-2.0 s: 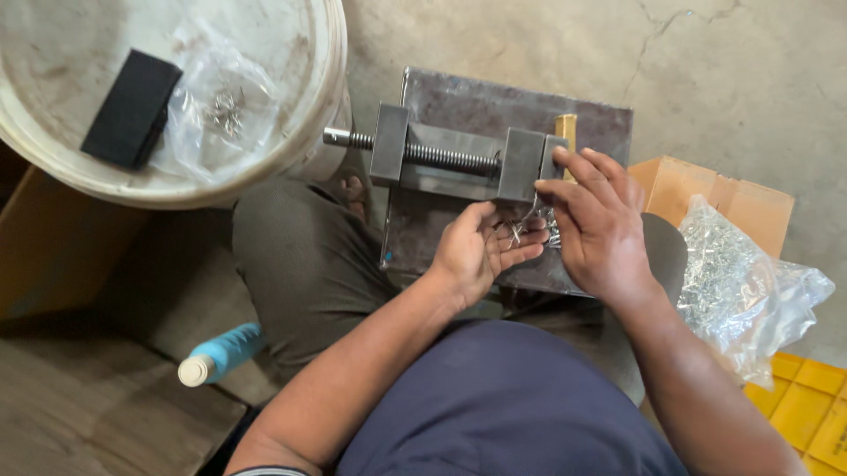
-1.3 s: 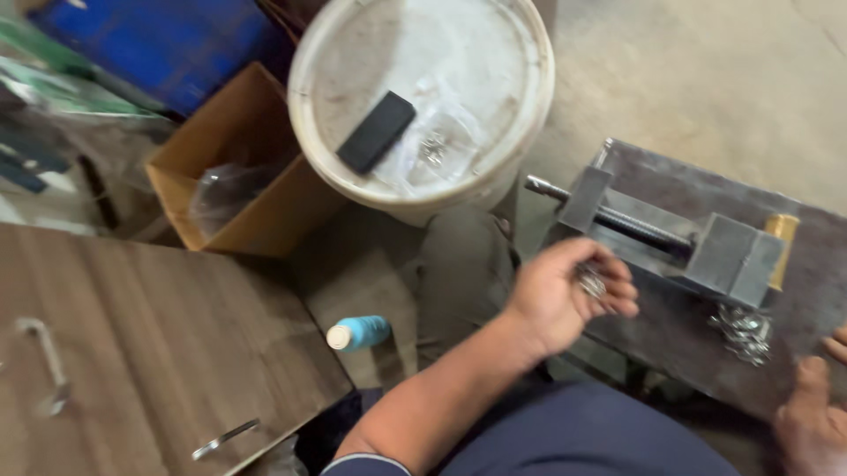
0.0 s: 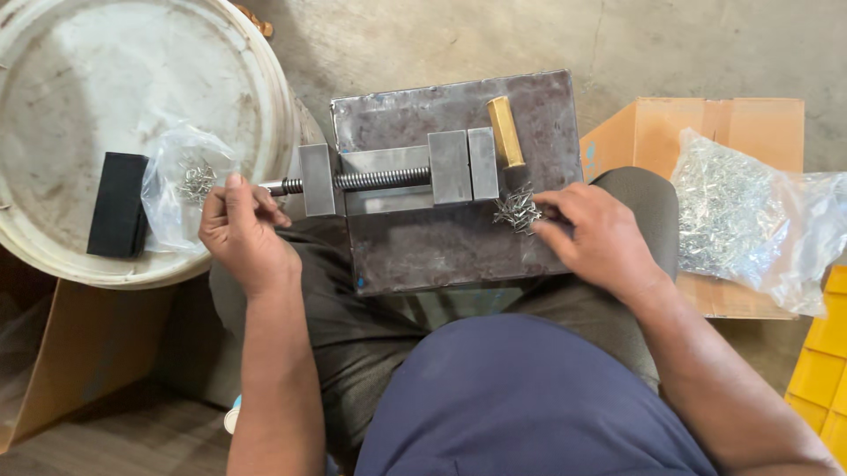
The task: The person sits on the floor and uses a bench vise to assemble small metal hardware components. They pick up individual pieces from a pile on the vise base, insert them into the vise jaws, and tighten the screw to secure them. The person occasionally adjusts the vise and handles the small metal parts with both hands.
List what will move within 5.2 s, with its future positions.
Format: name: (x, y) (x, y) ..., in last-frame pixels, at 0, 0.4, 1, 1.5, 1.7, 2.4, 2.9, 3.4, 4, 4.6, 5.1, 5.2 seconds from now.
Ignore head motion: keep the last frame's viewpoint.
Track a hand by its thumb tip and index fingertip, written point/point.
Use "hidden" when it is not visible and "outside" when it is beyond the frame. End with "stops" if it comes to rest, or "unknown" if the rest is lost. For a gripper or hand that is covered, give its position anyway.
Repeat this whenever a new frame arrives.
steel vise with screw: (394, 177) (389, 194) (390, 189) (389, 183) (395, 177) (401, 172) (399, 172) (396, 173) stops
single metal pin: hidden hidden hidden hidden hidden hidden hidden hidden (535, 195) (467, 139) stops
left hand: (233, 178)/(252, 203) (259, 183)/(269, 211) (288, 171)/(289, 163) (280, 179)/(244, 153) (279, 179)/(244, 161) (270, 200)/(271, 161) (292, 193)/(271, 156) (287, 190)/(272, 164) (289, 198)/(276, 171) (276, 200)/(230, 168) stops
right hand: (537, 227)/(538, 202) (531, 224)/(534, 216) (527, 226)/(532, 208) (523, 223)/(527, 214) (524, 220)/(527, 213) (529, 217)/(533, 208) (533, 209)/(538, 200) (532, 205)/(538, 195) (535, 201)/(539, 191) (469, 145)/(452, 127) (477, 142)/(449, 134) (480, 143)/(448, 135)

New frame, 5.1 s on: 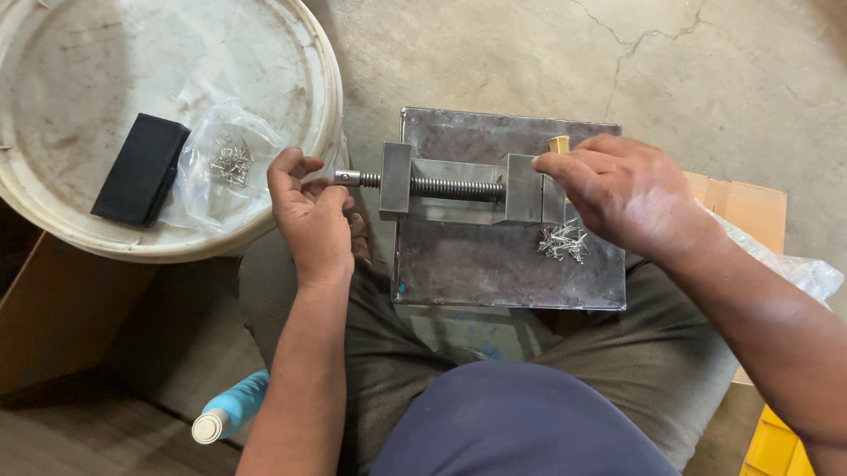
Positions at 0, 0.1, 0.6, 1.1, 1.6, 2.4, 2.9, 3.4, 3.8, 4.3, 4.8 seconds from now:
left hand: (340, 188)/(302, 148) (339, 191)/(301, 150) (339, 192)/(299, 149) (334, 195)/(295, 153) (321, 201)/(265, 169) (508, 248)/(518, 238) (513, 260)/(522, 246) (517, 258)/(524, 245) (521, 243)/(533, 241) (530, 246)/(553, 248) (526, 241)/(549, 232)
right hand: (570, 174)/(547, 160) (572, 176)/(546, 161) (572, 182)/(529, 159) (593, 188)/(594, 157) (582, 246)/(592, 218) (555, 257)/(588, 207) (562, 255)/(572, 217) (562, 253)/(570, 216) (566, 255)/(565, 221) (572, 246)/(573, 232) (583, 237)/(585, 226)

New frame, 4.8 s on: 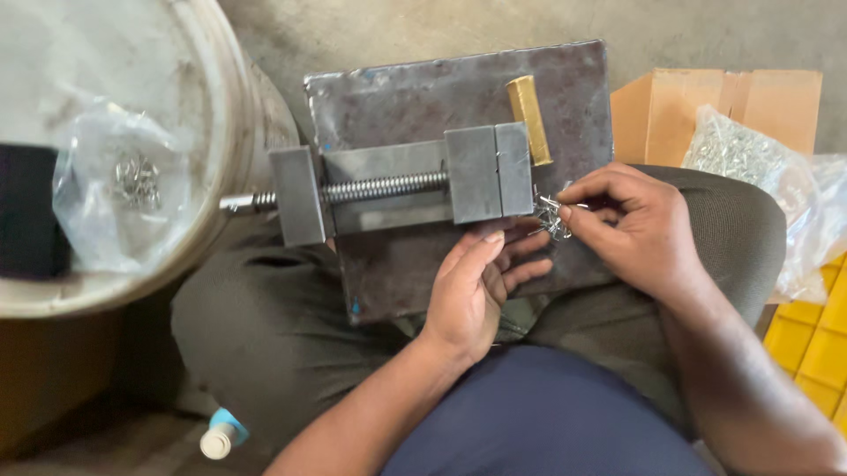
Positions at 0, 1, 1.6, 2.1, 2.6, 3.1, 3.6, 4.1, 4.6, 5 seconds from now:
handful of metal pins: (552, 218) (536, 246) (537, 251) (503, 226) (460, 194) (407, 155) (415, 144) (441, 146) (458, 154) (457, 154)
single metal pin: hidden hidden hidden (580, 218) (554, 147) (518, 127) (518, 134) hidden hidden hidden
left hand: (493, 234)/(522, 213) (523, 209)/(556, 202) (535, 207)/(576, 218) (564, 213)/(574, 236) (483, 191)/(494, 219) (341, 129)/(383, 112) (331, 124)/(390, 92) (331, 126)/(421, 81) (351, 132)/(443, 90) (351, 130)/(446, 92)
right hand: (566, 210)/(567, 196) (556, 239)/(538, 220) (569, 232)/(562, 216) (593, 225)/(590, 204) (567, 156)/(569, 142) (535, 127)/(536, 112) (531, 142)/(527, 121) (486, 172)/(487, 140) (465, 155)/(458, 123) (464, 148)/(462, 129)

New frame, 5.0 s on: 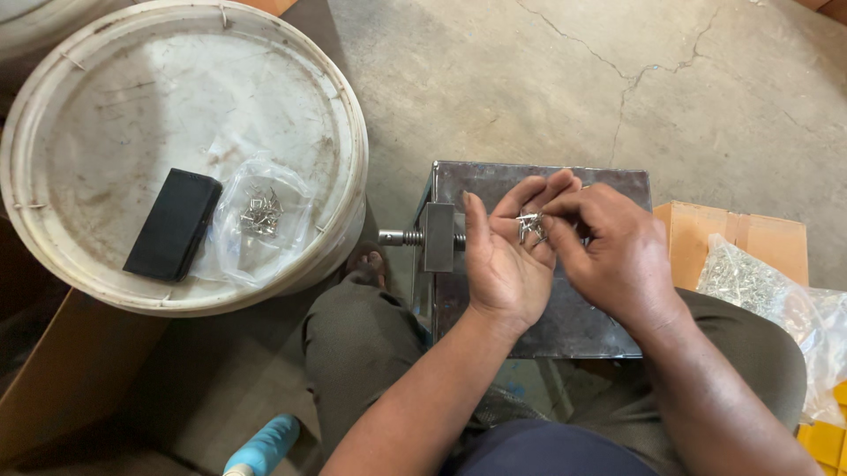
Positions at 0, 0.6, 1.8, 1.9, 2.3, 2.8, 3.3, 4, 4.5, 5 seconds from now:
single metal pin: hidden (533, 223) (591, 215) (589, 215) (586, 216) (586, 213) (601, 213) (559, 207) (594, 203) (581, 216)
left hand: (461, 192)/(538, 179) (470, 193)/(547, 182) (475, 194)/(520, 184) (476, 193)/(522, 183) (477, 195)/(523, 183) (483, 194)/(528, 183) (492, 197)/(532, 186) (542, 201)/(553, 219) (534, 199)/(547, 215) (462, 193)/(524, 189)
right hand: (549, 220)/(549, 207) (543, 231)/(544, 215) (605, 223)/(608, 212) (603, 221)/(605, 213) (595, 220)/(599, 213) (599, 221)/(596, 207) (613, 217)/(609, 203) (572, 211)/(567, 198) (604, 206)/(606, 193) (593, 221)/(594, 209)

